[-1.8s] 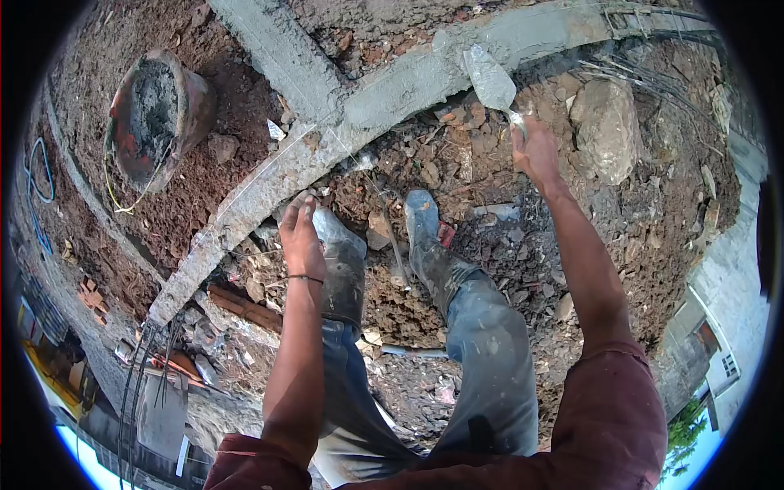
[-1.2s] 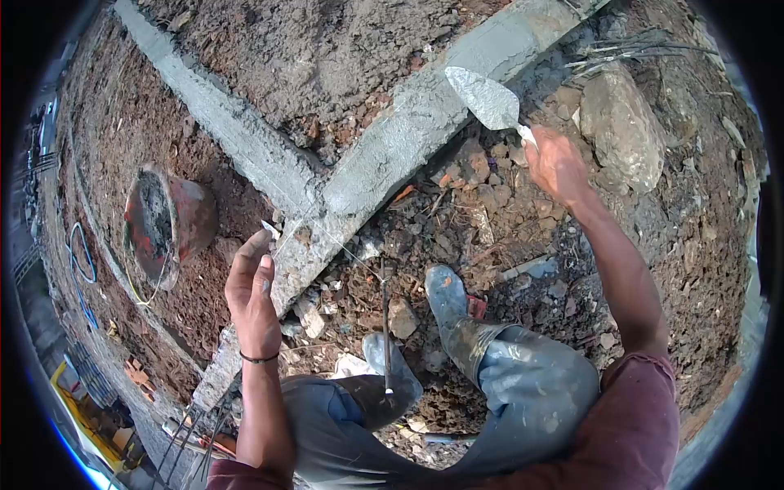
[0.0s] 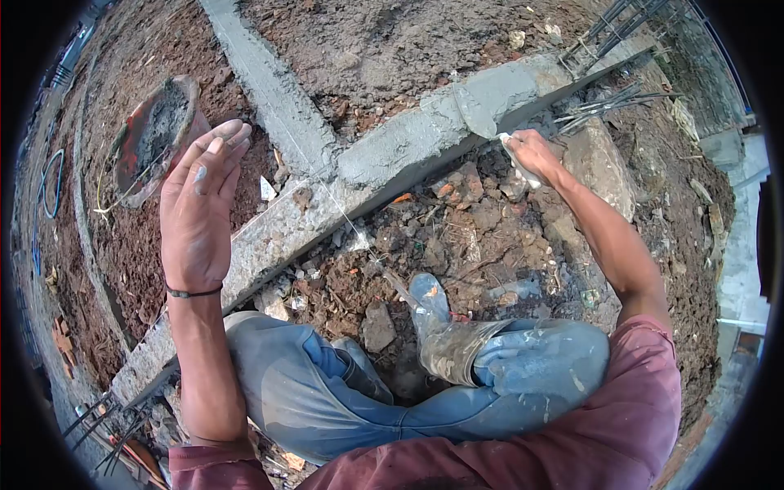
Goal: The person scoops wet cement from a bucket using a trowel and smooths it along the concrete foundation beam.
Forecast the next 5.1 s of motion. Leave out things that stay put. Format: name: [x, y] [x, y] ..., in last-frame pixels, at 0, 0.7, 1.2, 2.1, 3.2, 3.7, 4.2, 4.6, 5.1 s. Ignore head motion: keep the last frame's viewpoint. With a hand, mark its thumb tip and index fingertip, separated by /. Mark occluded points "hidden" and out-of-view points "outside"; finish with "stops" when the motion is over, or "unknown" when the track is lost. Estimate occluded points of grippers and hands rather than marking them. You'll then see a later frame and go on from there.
steel trowel with white handle: [485, 122] [538, 103] [487, 125] [473, 149] [415, 174] [406, 191] [451, 172] [475, 156] [531, 117]
right hand: [507, 137]/[513, 147] [549, 116]/[559, 120] [512, 138]/[519, 145] [491, 181]/[494, 184] [409, 205]/[411, 214] [435, 233]/[444, 227] [480, 200]/[488, 198] [507, 182]/[518, 177] [534, 136]/[527, 148]

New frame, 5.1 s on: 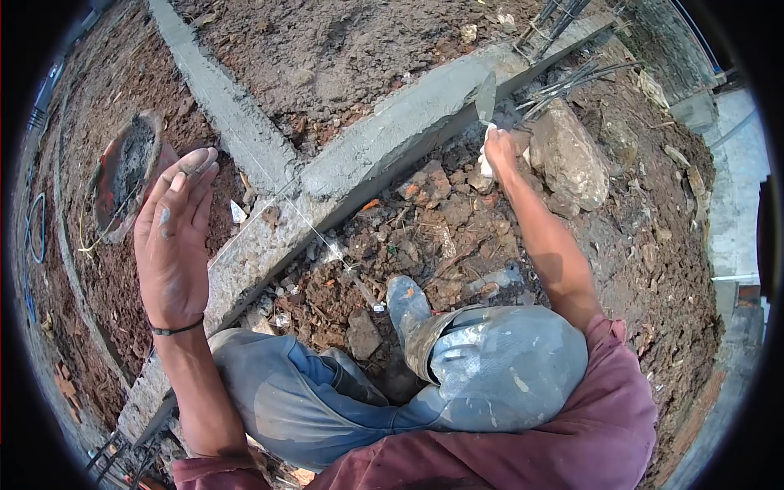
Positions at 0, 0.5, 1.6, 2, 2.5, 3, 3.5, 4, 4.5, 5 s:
steel trowel with white handle: [486, 107] [466, 130] [498, 67] [493, 86] [448, 108] [137, 109] [115, 150] [137, 186] [135, 181] [151, 93]
left hand: [169, 181]/[198, 155] [159, 198]/[183, 169] [178, 182]/[207, 157] [163, 188]/[192, 161] [182, 180]/[204, 158] [113, 226]/[133, 232] [122, 215]/[123, 232] [134, 212]/[129, 226] stops
right hand: [492, 125]/[487, 138] [451, 150]/[458, 158] [481, 83]/[499, 84] [509, 100]/[515, 107] [483, 126]/[487, 132] [172, 55]/[167, 52] [116, 130]/[124, 122] [139, 172]/[142, 162] [139, 174]/[150, 165] [180, 84]/[192, 83]

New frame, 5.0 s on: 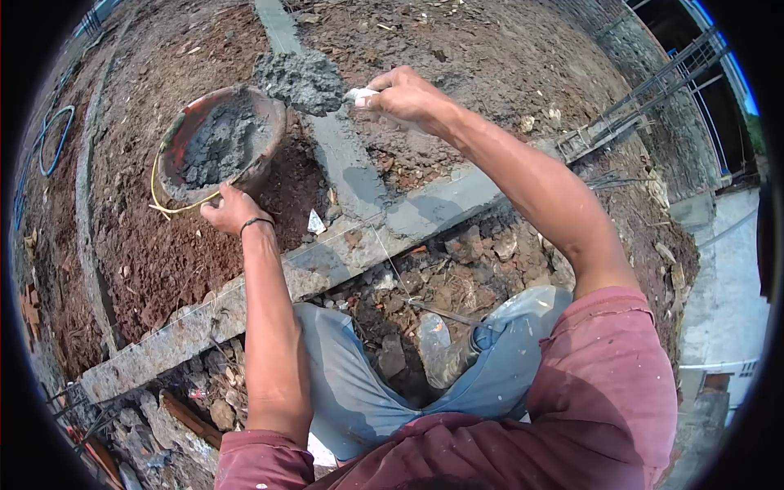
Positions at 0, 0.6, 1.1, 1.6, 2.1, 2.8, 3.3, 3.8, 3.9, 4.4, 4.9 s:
steel trowel with white handle: [321, 88] [546, 150] [558, 154] [467, 74] [255, 96] [277, 152] [273, 154] [266, 110] [298, 95] [518, 136] [555, 147]
red cement bucket with yellow handle: [223, 145] [225, 144] [214, 149] [232, 140] [237, 141] [241, 142] [241, 139] [217, 146] stops
left hand: [223, 180]/[214, 190] [215, 181]/[208, 195] [191, 186]/[196, 185] [239, 181]/[225, 192] [262, 180]/[244, 190] [274, 176]/[251, 186] [272, 174]/[250, 185] [226, 182]/[217, 189] [226, 183]/[214, 194] [217, 181]/[221, 182] [202, 184]/[207, 183]
right hand: [362, 102]/[365, 105] [544, 161]/[542, 164] [560, 155]/[553, 151] [511, 106]/[512, 102] [271, 73]/[279, 72] [295, 150]/[303, 134] [291, 151]/[302, 152] [310, 115]/[314, 123] [333, 109]/[335, 116] [520, 154]/[515, 159] [559, 150]/[553, 145]

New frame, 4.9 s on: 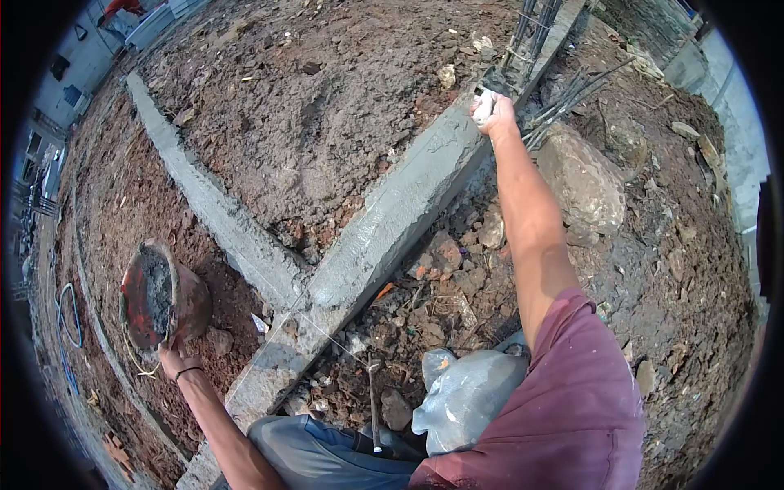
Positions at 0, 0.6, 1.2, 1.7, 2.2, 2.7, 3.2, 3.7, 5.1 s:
steel trowel with white handle: [485, 88] [507, 88] [497, 120] [511, 130] [491, 181] [508, 93] [514, 100] [505, 111] [510, 131]
right hand: [491, 89]/[481, 87] [527, 87]/[535, 94] [518, 125]/[527, 137] [525, 141]/[518, 151] [502, 187]/[496, 194] [522, 99]/[531, 100] [527, 102]/[537, 104] [525, 116]/[534, 119] [514, 153]/[519, 155]

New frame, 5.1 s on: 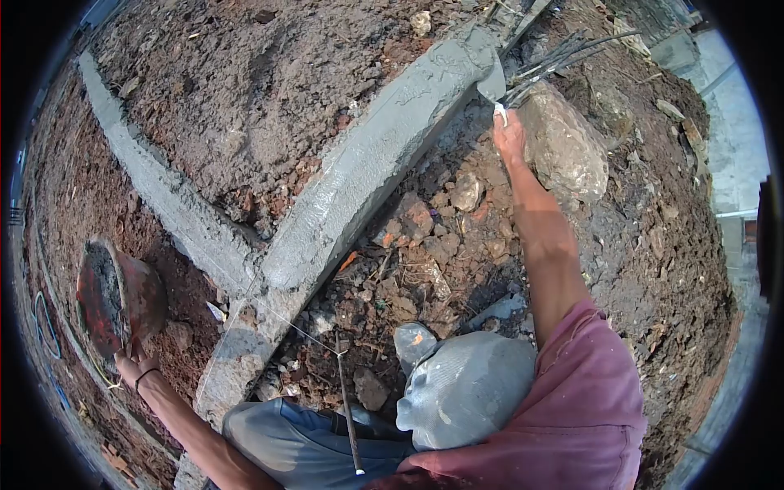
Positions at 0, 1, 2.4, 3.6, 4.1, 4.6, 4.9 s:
steel trowel with white handle: [492, 86] [296, 242] [343, 138] [495, 54] [479, 55] [463, 86] [493, 57]
right hand: [497, 109]/[501, 112] [359, 261]/[352, 236] [403, 186]/[405, 161] [515, 56]/[522, 57] [509, 63]/[515, 63] [501, 94]/[504, 83] [517, 69]/[524, 66]

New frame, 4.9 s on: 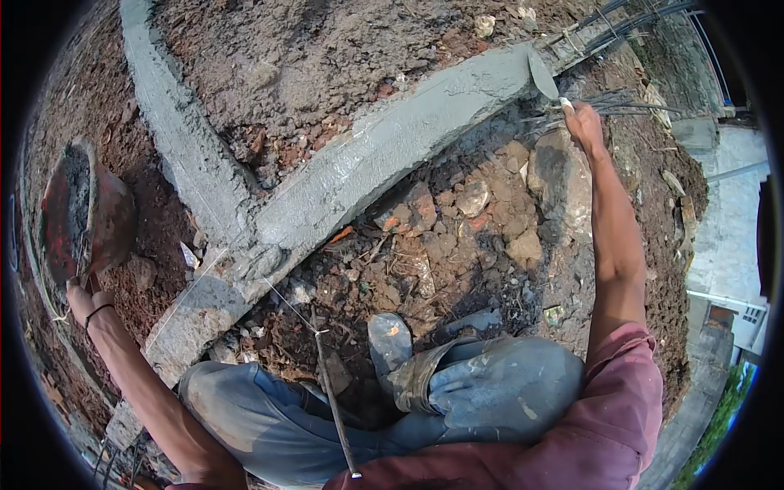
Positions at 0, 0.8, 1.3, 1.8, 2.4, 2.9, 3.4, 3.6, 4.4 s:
steel trowel with white handle: [546, 83] [463, 134] [465, 133] [536, 122] [532, 77] [515, 100] [508, 88] [539, 86] [534, 106]
right hand: [565, 102]/[570, 102] [500, 169]/[510, 161] [497, 175]/[506, 168] [553, 154]/[565, 152] [553, 96]/[561, 95] [548, 126]/[552, 115] [543, 112]/[546, 105] [557, 109]/[563, 103] [524, 121]/[524, 125]

